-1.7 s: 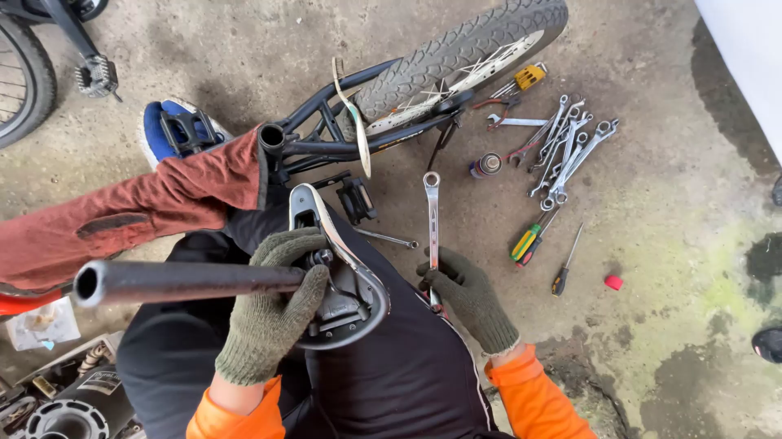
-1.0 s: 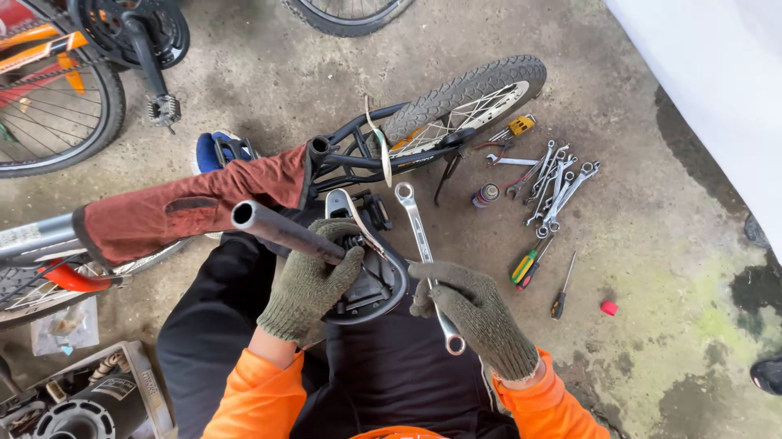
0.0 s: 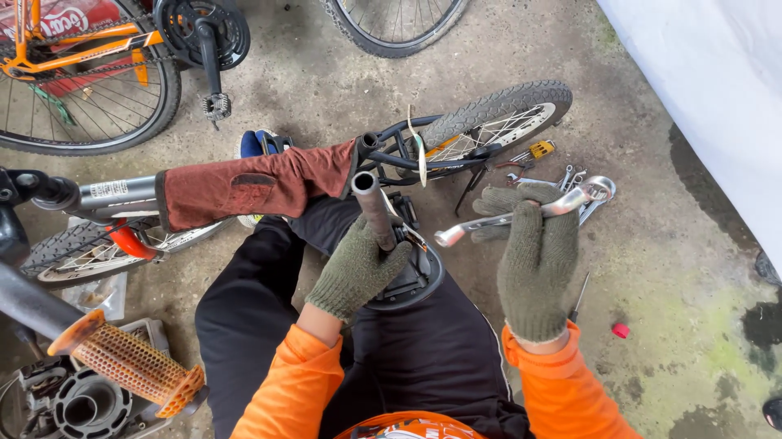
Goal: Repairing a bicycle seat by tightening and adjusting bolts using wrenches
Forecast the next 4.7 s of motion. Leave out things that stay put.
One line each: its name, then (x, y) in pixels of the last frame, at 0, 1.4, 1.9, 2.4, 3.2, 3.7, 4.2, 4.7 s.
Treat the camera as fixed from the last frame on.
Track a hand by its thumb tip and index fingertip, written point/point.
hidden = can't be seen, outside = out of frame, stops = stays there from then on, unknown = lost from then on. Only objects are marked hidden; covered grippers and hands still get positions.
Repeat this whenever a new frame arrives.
bicycle saddle with seat post: (393, 248) (406, 242) (405, 244) (409, 242) (402, 244) stops
long silver ring wrench: (528, 213) (469, 217) (438, 163) (443, 165) (448, 234) (461, 246) (469, 248) (465, 261)
left hand: (403, 268)/(409, 212) (421, 243)/(403, 214) (416, 248)/(406, 228) (435, 236)/(408, 213) (414, 247)/(406, 224) stops
right hand: (523, 209)/(520, 195) (447, 210)/(445, 198) (423, 191)/(423, 178) (431, 202)/(431, 178) (458, 278)/(452, 253) (485, 297)/(482, 258) (519, 306)/(509, 278) (509, 317)/(493, 285)

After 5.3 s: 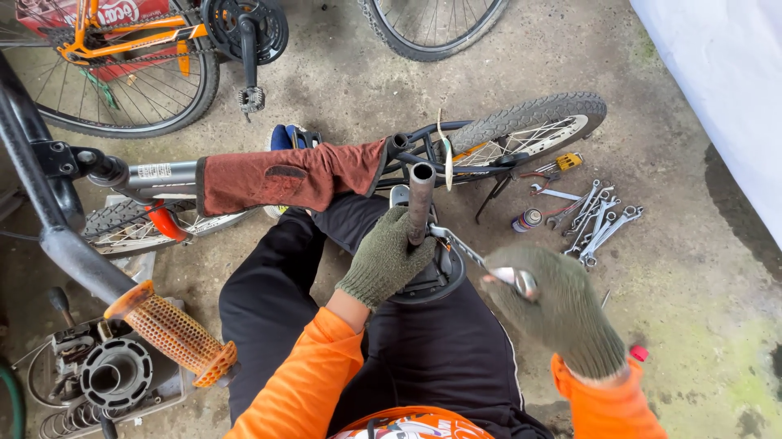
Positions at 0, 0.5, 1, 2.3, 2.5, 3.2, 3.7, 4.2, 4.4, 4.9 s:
bicycle saddle with seat post: (419, 240) (416, 239) (417, 242) (407, 257) (407, 254) (394, 257) (392, 251) (409, 266) (411, 272) (415, 265)
long silver ring wrench: (480, 260) (447, 167) (434, 189) (510, 218) (504, 216) (469, 207) (457, 200) (518, 261) (509, 292) (501, 270)
left hand: (429, 249)/(425, 226) (428, 243)/(419, 224) (426, 247)/(420, 224) (399, 271)/(406, 247) (395, 260)/(410, 231) (389, 210)/(403, 211) (412, 162)/(410, 173) (427, 189)/(424, 214) (441, 220)/(425, 235) (438, 251)/(422, 237)
right hand: (482, 284)/(493, 260) (425, 214)/(432, 196) (425, 204)/(425, 211) (462, 242)/(455, 239) (458, 242)/(449, 243) (431, 240)/(429, 234) (425, 233)/(426, 224) (450, 228)/(454, 228) (454, 235)/(453, 225) (468, 211)/(470, 165)

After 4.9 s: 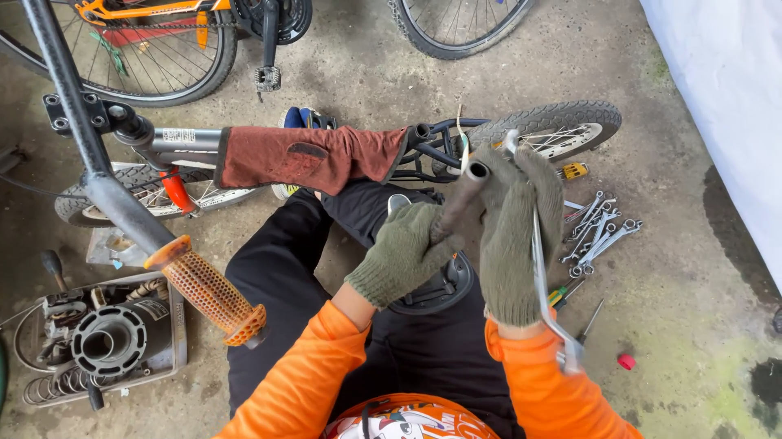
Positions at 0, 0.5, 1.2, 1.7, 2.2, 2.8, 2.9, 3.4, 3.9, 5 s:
bicycle saddle with seat post: (435, 250) (427, 244) (422, 243) (426, 247) (424, 253) (424, 253) (423, 254) (432, 253) (435, 249) (444, 236)
long silver ring wrench: (538, 256) (542, 157) (543, 167) (536, 138) (529, 125) (581, 165) (587, 172) (621, 177) (612, 190) (525, 264)
left hand: (460, 239)/(444, 224) (439, 257)/(433, 211) (438, 258)/(408, 207) (436, 265)/(394, 211) (370, 243)/(386, 238) (405, 220)/(398, 216) (406, 219)/(401, 210) (406, 224)/(406, 217) (429, 225)/(406, 196) (456, 222)/(450, 211)
right hand: (511, 197)/(517, 153) (509, 109)/(488, 107) (504, 117)/(493, 117) (491, 107)/(475, 94) (497, 106)/(481, 93) (572, 134)/(570, 134) (583, 157)/(579, 161) (608, 150)/(603, 146) (600, 142)/(559, 163) (486, 231)/(482, 211)

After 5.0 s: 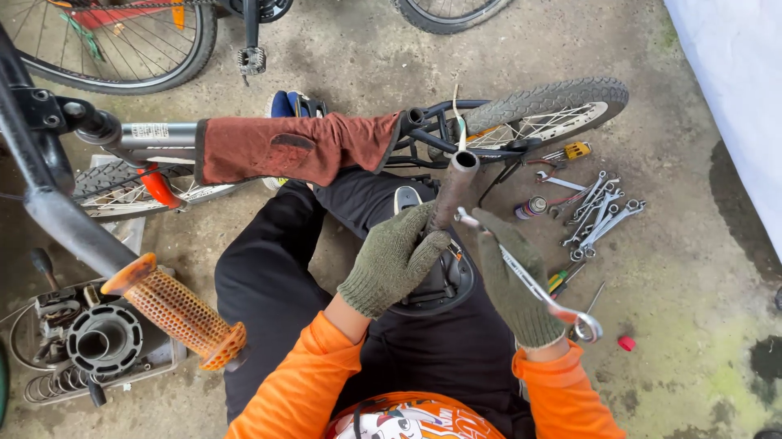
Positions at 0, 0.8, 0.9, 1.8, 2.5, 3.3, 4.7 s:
long silver ring wrench: (523, 273) (505, 294) (500, 294) (450, 166) (536, 196) (516, 283) (442, 147)
left hand: (449, 232)/(443, 218) (456, 227)/(437, 239) (460, 229)/(440, 239) (452, 236)/(440, 243) (452, 237)/(439, 243) (449, 250)/(427, 245) (437, 252)/(423, 239)
right hand: (482, 238)/(477, 216) (466, 262)/(463, 236) (456, 256)/(459, 236) (467, 195)/(479, 188) (493, 194)/(473, 211) (463, 233)/(459, 243) (418, 129)/(442, 109)

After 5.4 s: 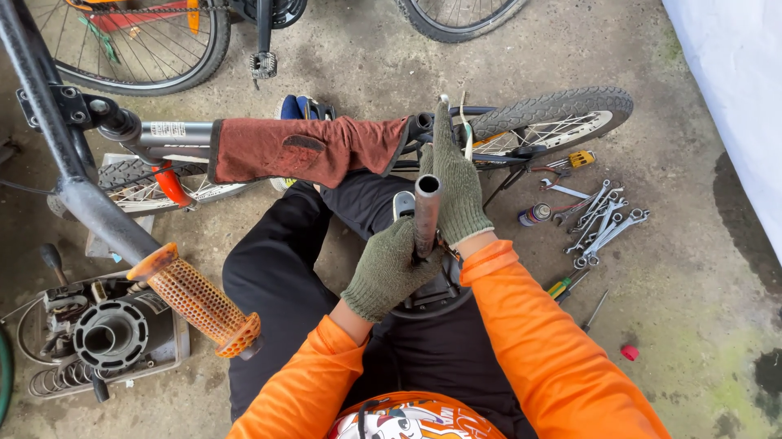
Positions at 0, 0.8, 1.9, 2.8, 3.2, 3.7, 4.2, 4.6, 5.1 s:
long silver ring wrench: (444, 152) (444, 169) (528, 287) (506, 298) (522, 261) (441, 154) (437, 169) (496, 156) (513, 280)
left hand: (440, 253)/(424, 247) (437, 259)/(429, 246) (439, 261)/(432, 249) (445, 236)/(432, 235) (441, 257)/(446, 239) (440, 269)/(440, 246) (440, 266)/(431, 254) (436, 262)/(431, 247) (437, 261)/(429, 247)
right hand: (415, 145)/(427, 122) (432, 171)/(448, 159) (495, 277)/(494, 260) (481, 268)/(471, 258) (485, 231)/(477, 218) (423, 161)/(427, 166) (413, 168)/(424, 178) (477, 160)/(484, 155) (465, 249)/(475, 238)

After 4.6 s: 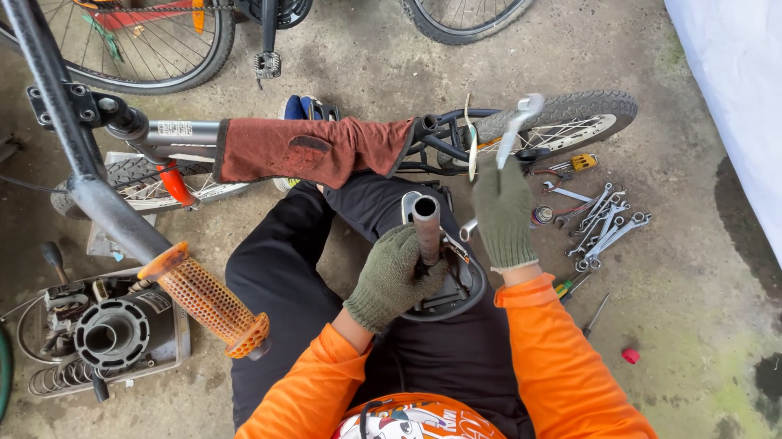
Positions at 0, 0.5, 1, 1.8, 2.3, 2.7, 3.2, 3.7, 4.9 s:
bicycle saddle with seat post: (434, 257) (431, 258) (433, 258) (434, 257) (434, 254) (437, 256) (429, 249) (459, 263) (491, 208)
long silver ring wrench: (503, 159) (519, 283) (510, 299) (458, 158) (442, 161) (448, 159) (501, 182) (517, 208) (520, 78)
left hand: (443, 264)/(438, 249) (443, 263)/(436, 249) (443, 262)/(434, 253) (443, 265)/(436, 250) (453, 271)/(439, 254) (454, 252)/(429, 257) (435, 251)/(434, 260) (440, 249)/(432, 222) (477, 252)/(460, 250)
right hand: (484, 162)/(491, 157) (471, 251)/(481, 240) (481, 256)/(474, 250) (423, 156)/(428, 144) (425, 163)/(433, 154) (434, 158)/(440, 153) (487, 190)/(480, 198) (518, 222)/(489, 214) (501, 108)/(492, 88)

